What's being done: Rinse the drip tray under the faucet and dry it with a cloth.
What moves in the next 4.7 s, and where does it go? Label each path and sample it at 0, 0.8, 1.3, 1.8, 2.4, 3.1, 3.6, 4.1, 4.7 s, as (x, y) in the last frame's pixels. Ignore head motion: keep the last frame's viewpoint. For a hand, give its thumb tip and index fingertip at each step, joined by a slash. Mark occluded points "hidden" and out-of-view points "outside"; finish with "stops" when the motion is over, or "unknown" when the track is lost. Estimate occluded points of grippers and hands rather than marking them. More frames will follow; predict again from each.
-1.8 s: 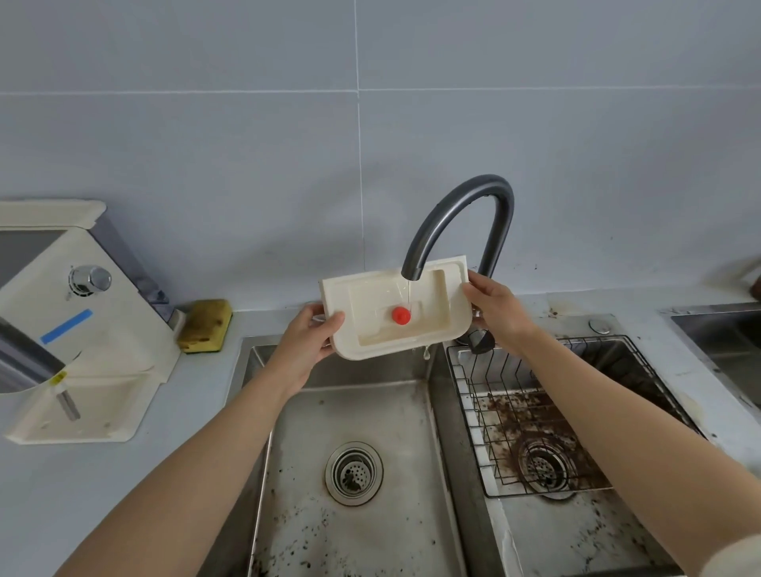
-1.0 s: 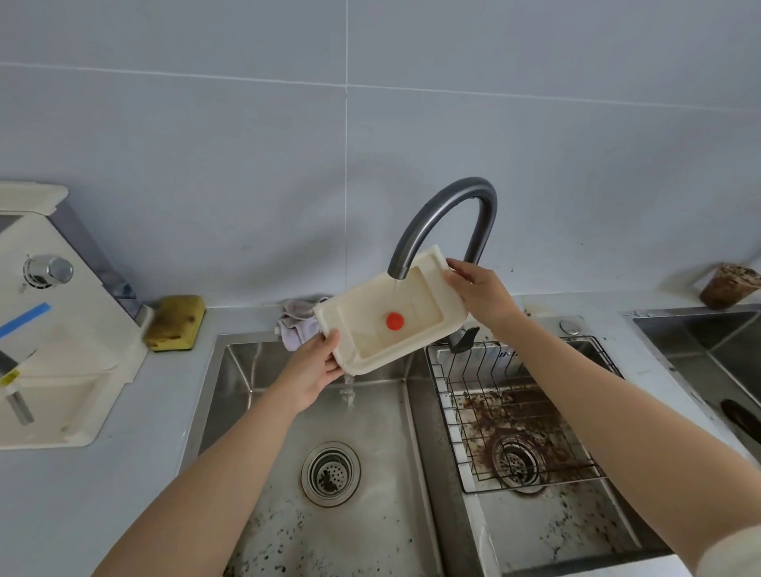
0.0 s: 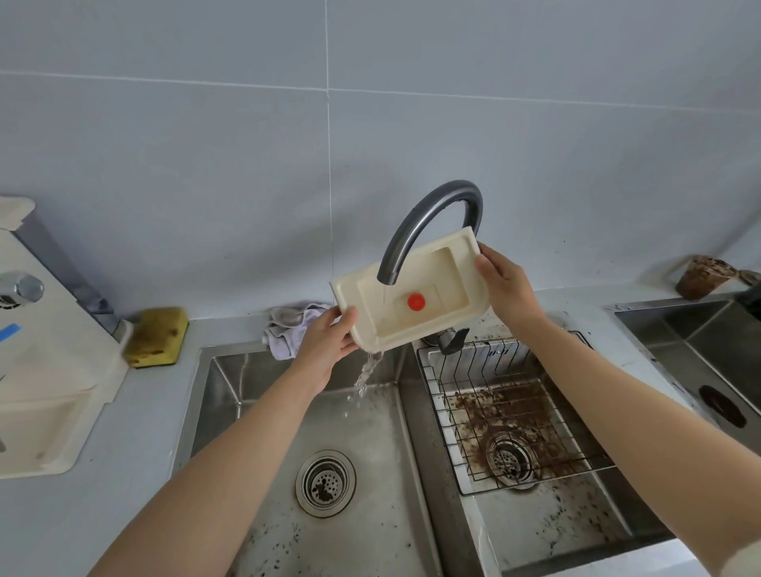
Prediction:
cream drip tray with red float: (411, 293) (415, 296) (417, 298) (422, 305) (382, 295) (350, 299) (345, 331) (345, 324) (333, 314)
left hand: (355, 309)/(358, 306) (359, 289)/(355, 286) (368, 276)/(359, 276) (372, 285)/(366, 288) (327, 274)/(320, 275) (288, 282)/(284, 284) (290, 347)/(294, 345) (284, 327)/(287, 337) (272, 311)/(274, 325)
right hand: (480, 253)/(466, 241) (487, 282)/(467, 272) (480, 302)/(462, 296) (488, 304)/(468, 303) (448, 291)/(432, 286) (419, 287)/(406, 280) (404, 287)/(394, 275) (406, 283)/(394, 289) (394, 285)/(382, 290)

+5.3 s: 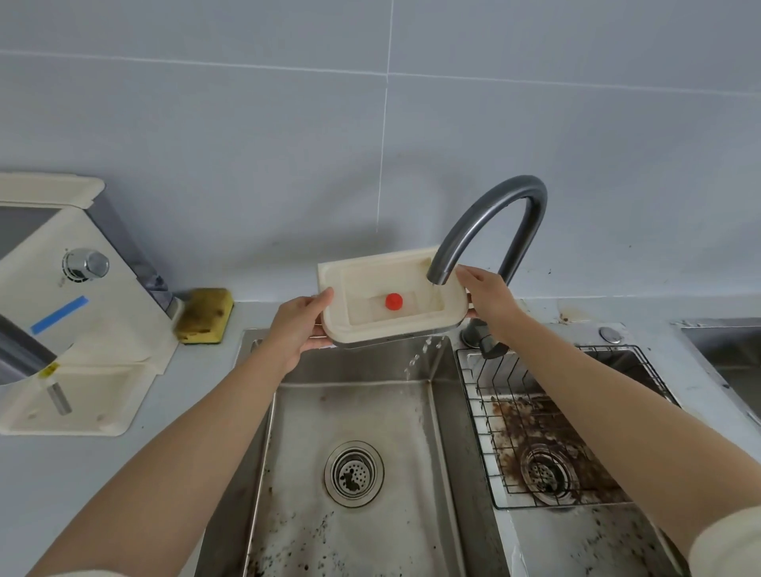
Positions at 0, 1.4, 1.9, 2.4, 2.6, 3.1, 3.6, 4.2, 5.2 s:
cream drip tray with red float: (392, 296) (441, 279) (411, 305) (366, 351) (355, 359) (354, 373) (382, 381) (401, 373) (394, 367)
left hand: (332, 290)/(334, 302) (380, 280)/(376, 282) (351, 302)/(348, 301) (306, 347)/(309, 349) (293, 357)/(298, 353) (299, 375)/(301, 365) (328, 374)/(336, 369) (351, 361)/(353, 357) (340, 356)/(347, 352)
right hand: (461, 269)/(445, 269) (516, 254)/(504, 241) (484, 284)/(467, 267) (434, 324)/(416, 309) (420, 329)/(402, 318) (421, 338)/(408, 321) (445, 352)/(437, 363) (543, 318)/(519, 348) (436, 384)/(458, 334)

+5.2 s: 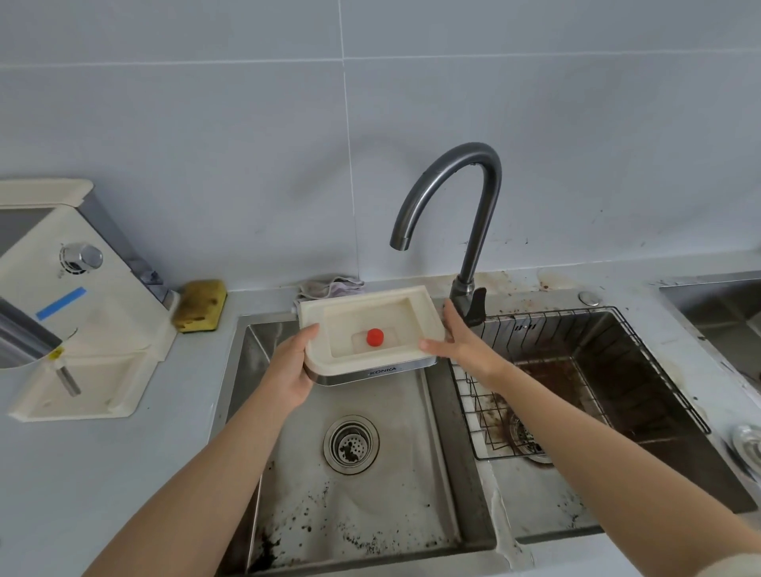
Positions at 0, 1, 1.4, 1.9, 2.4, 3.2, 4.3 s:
cream drip tray with red float: (372, 334) (357, 365) (358, 369) (361, 398) (357, 397) (332, 352) (288, 366)
left hand: (322, 327)/(328, 323) (337, 387)/(314, 346) (330, 347)/(312, 351) (322, 350)/(301, 387) (318, 353)/(303, 389) (270, 340)/(293, 339) (226, 365)/(252, 358)
right hand: (409, 344)/(433, 302) (388, 378)/(394, 362) (390, 358)/(400, 389) (389, 358)/(410, 408) (384, 356)/(406, 405) (362, 378)/(374, 334) (318, 322)/(307, 280)

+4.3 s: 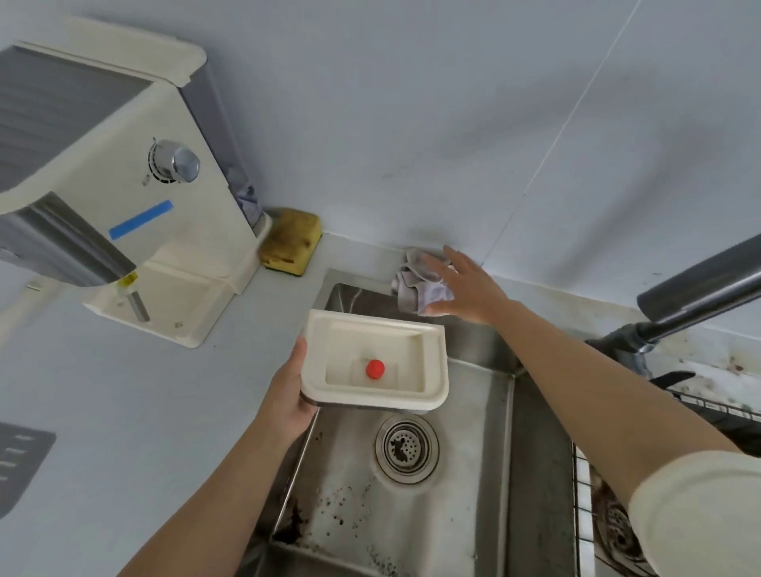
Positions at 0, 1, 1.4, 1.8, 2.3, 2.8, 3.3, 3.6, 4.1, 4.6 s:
cream drip tray with red float: (375, 362) (373, 354) (403, 352) (448, 361) (431, 350) (435, 379) (442, 387) (427, 370) (405, 357) (394, 362)
pale lilac cloth: (421, 284) (428, 285) (422, 292) (388, 311) (379, 378) (415, 349) (411, 334) (458, 318) (502, 379) (468, 408)
left hand: (306, 336)/(336, 336) (309, 337)/(334, 334) (339, 323)/(369, 321) (371, 324)/(396, 315) (363, 332)/(386, 343) (363, 339)/(386, 335) (372, 351)/(391, 340) (349, 335)/(367, 339) (336, 325)/(351, 330) (330, 341)/(345, 338)
right hand: (420, 311)/(421, 252) (422, 280)/(428, 272) (408, 280)/(429, 305) (378, 305)/(399, 289) (360, 375)/(381, 371) (406, 348)/(445, 359) (402, 344)/(432, 342) (456, 316)/(468, 299) (484, 358)/(496, 368) (438, 375)/(457, 401)

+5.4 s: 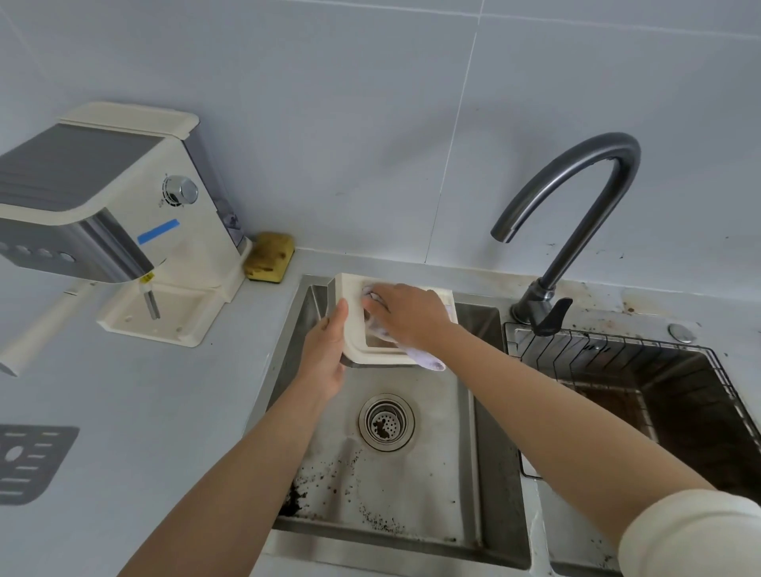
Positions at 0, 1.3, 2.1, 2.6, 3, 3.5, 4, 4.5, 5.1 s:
cream drip tray with red float: (392, 321) (387, 327) (366, 322) (375, 307) (354, 310) (333, 328) (348, 337) stops
pale lilac cloth: (397, 334) (424, 329) (366, 331) (347, 317) (381, 300) (409, 300) (429, 300) (411, 274) (393, 274)
left hand: (347, 300)/(359, 309) (328, 302)/(343, 306) (333, 310)/(357, 311) (334, 326)/(352, 301) (317, 336)/(321, 321) (282, 350)/(290, 333) (286, 340)/(294, 328) (289, 319)/(299, 317) (295, 321)/(307, 318)
right hand: (369, 293)/(366, 301) (407, 304)/(426, 320) (350, 291)/(367, 325) (342, 325)/(357, 307) (374, 304)/(388, 284) (409, 278)/(407, 290) (423, 267)/(422, 292) (408, 266)/(406, 255) (390, 272)/(389, 253)

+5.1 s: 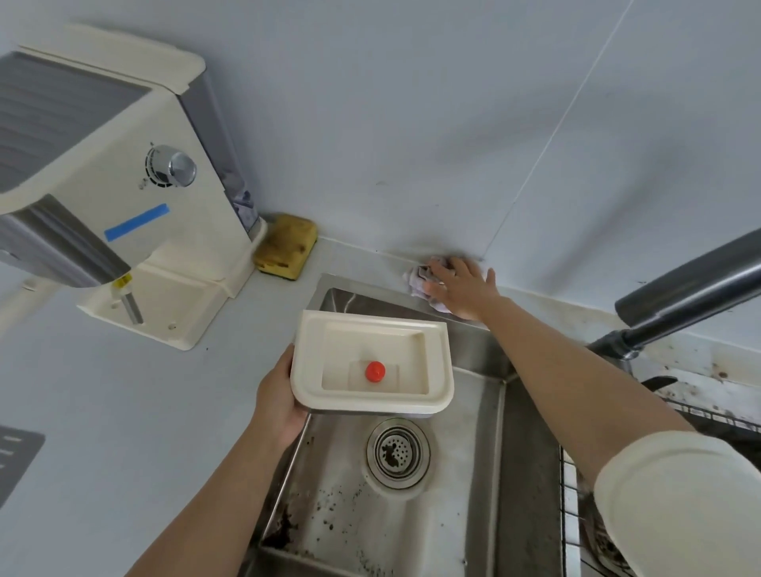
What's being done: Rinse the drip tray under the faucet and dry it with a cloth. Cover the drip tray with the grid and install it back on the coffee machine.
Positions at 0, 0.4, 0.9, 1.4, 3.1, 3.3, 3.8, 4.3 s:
cream drip tray with red float: (373, 363) (375, 371) (360, 427) (268, 573) (75, 538) (54, 548) stops
pale lilac cloth: (430, 285) (449, 284) stops
perforated metal grid: (17, 460) (17, 460) (17, 460) (17, 460) (17, 460) (17, 460) (13, 446) (45, 443)
left hand: (306, 345)/(322, 345) (302, 352)/(314, 356) (267, 397)/(289, 403) (138, 574)/outside outside outside outside outside
right hand: (429, 288)/(430, 261) (417, 318)/(422, 278) (381, 497)/(437, 387) outside/(374, 532) outside/(152, 506) outside/(95, 477) outside outside

